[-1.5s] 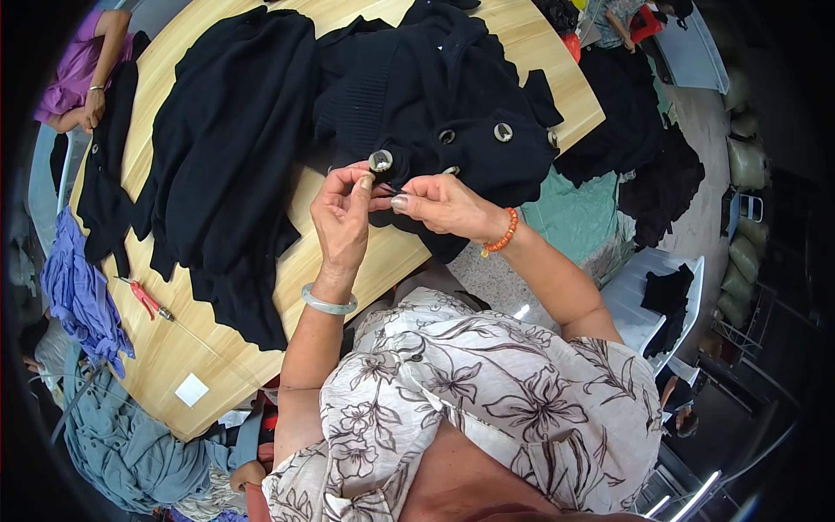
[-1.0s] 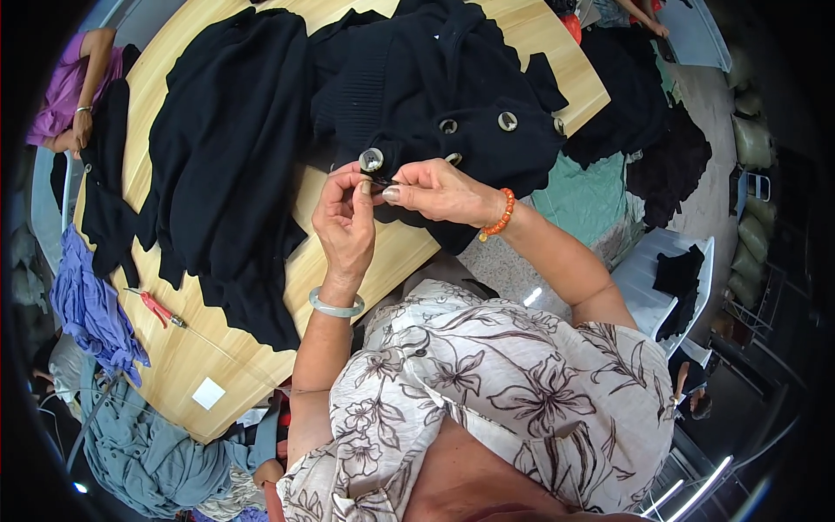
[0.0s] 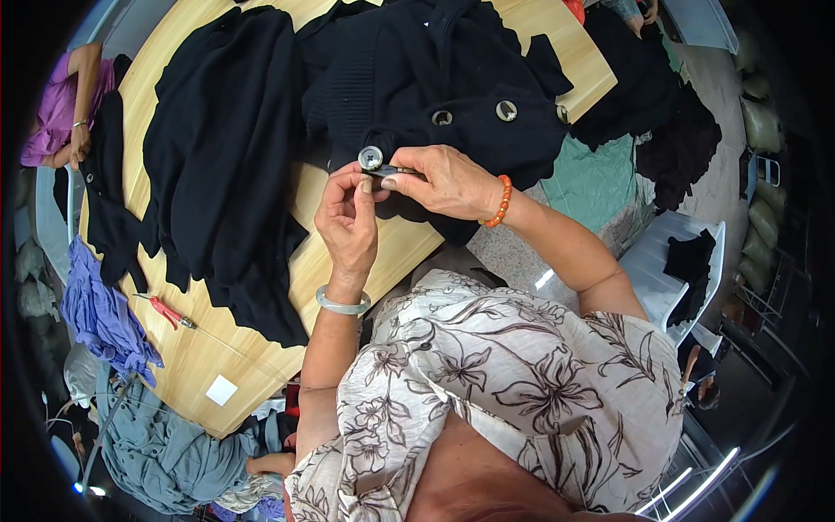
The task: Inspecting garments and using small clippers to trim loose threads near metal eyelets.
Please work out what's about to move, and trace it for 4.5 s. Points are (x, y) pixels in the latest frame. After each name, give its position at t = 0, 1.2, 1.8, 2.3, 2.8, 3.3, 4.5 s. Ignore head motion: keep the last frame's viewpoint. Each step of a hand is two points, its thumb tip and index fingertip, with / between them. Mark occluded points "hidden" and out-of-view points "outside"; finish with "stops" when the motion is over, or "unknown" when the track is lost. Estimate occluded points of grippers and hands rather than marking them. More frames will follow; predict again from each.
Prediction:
small black thread clippers: (394, 171) (389, 178) (411, 161) (581, 111) (554, 116) (555, 118) (466, 179)
black buttoned cardigan: (424, 97) (424, 99) (429, 96) (442, 124) (432, 118) (429, 124) (418, 206)
left hand: (365, 180)/(368, 173) (373, 184)/(375, 178) (357, 184)/(364, 177) (277, 219)/(272, 220) (409, 166)/(410, 141) (334, 176)/(329, 188) (377, 285)/(371, 270)
right hand: (391, 180)/(403, 181) (392, 189)/(402, 199) (406, 181)/(419, 176) (553, 112)/(559, 88) (534, 118)/(541, 110) (539, 117)/(541, 113) (468, 198)/(464, 167)

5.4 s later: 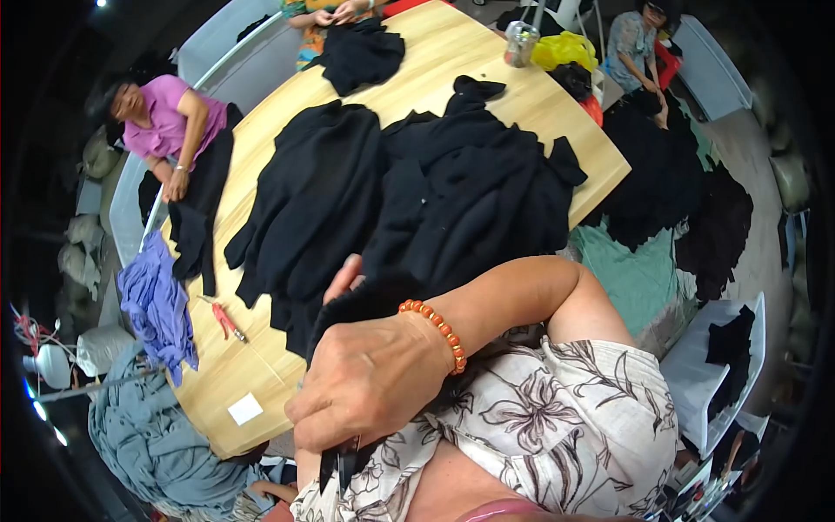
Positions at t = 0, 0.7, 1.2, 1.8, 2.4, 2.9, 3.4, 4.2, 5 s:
small black thread clippers: (337, 463) (502, 159) (524, 219) (542, 187) (563, 148) (474, 107) (485, 205) (489, 293) (533, 273)
black buttoned cardigan: (378, 300) (322, 238) (298, 211) stops
black buttoned cardigan: (470, 196) (470, 196) (470, 196) (446, 205) (464, 184) (350, 156) (457, 210) (456, 232) (458, 240)
right hand: (344, 442)/(328, 428) (487, 158)/(476, 162) (510, 210)/(509, 211) (463, 196)/(475, 162) (545, 153)/(535, 134) (444, 112)/(436, 96) (597, 128)/(594, 109) (481, 294)/(481, 283) (536, 275)/(525, 259)

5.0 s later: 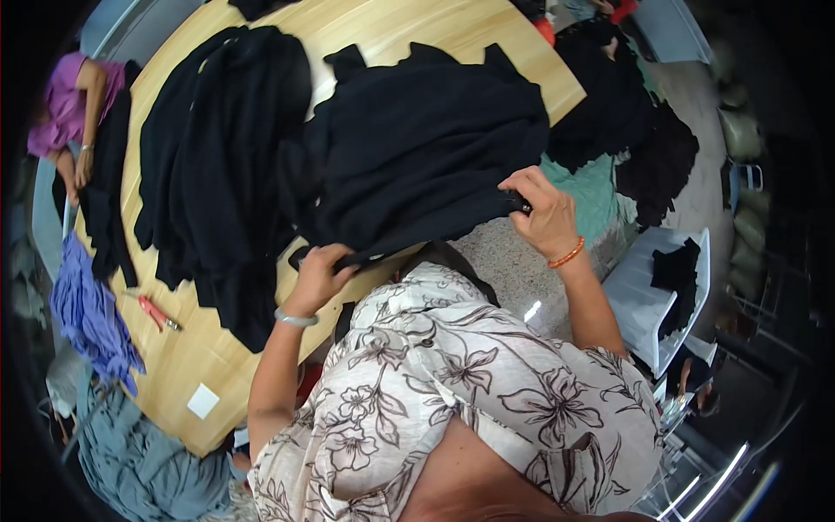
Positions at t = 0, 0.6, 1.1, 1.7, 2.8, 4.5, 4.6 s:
small black thread clippers: (521, 204) (505, 103) (529, 112) (531, 117) (481, 141) (491, 128) (491, 125)
black buttoned cardigan: (411, 163) (412, 157) (433, 147) (450, 131) (450, 129) (434, 136) (432, 135)
left hand: (354, 266)/(350, 257) (280, 205)/(276, 196) (437, 145)/(437, 120) (490, 126)/(493, 105) (468, 118)/(466, 117) (477, 116)/(476, 118) (481, 114)/(479, 117)
right hand: (523, 206)/(511, 187) (489, 110)/(490, 99) (512, 126)/(499, 101) (511, 121)/(499, 96) (485, 151)/(479, 167) (491, 135)/(482, 148) (493, 130)/(484, 143)

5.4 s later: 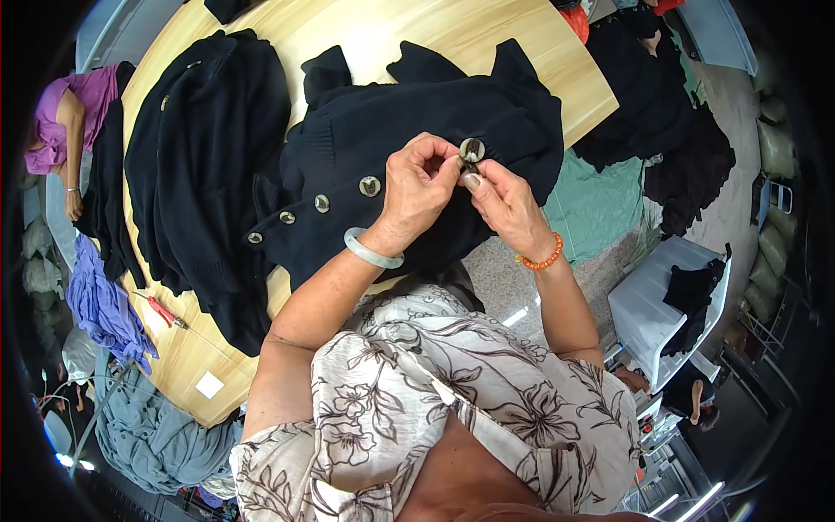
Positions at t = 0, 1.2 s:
black buttoned cardigan: (411, 157) (422, 178)
left hand: (458, 158)/(457, 162) (401, 176)/(402, 155)
right hand: (468, 177)/(465, 187) (463, 165)/(464, 156)

